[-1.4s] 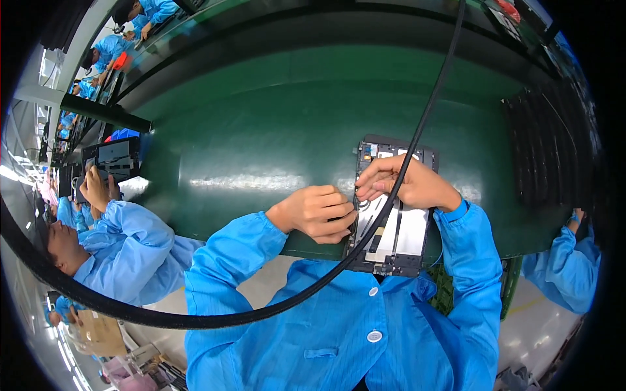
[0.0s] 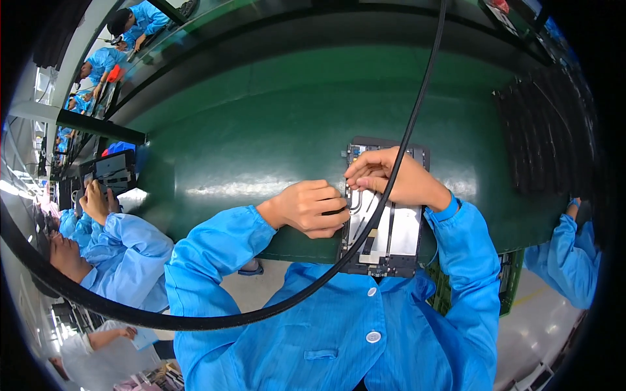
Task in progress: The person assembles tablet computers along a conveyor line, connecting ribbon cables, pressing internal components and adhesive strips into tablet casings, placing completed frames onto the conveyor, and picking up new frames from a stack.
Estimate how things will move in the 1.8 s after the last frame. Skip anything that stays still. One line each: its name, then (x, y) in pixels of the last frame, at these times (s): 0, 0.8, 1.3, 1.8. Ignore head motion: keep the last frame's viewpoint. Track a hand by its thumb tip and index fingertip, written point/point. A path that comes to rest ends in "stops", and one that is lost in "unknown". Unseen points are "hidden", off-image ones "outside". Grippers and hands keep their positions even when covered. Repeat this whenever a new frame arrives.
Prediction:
left hand: (336, 223)/(345, 212) (336, 219)/(346, 206) (338, 210)/(346, 199) (340, 193)/(348, 183)
right hand: (361, 181)/(348, 176) (358, 181)/(356, 172) (361, 173)/(355, 168) (356, 172)/(354, 159)

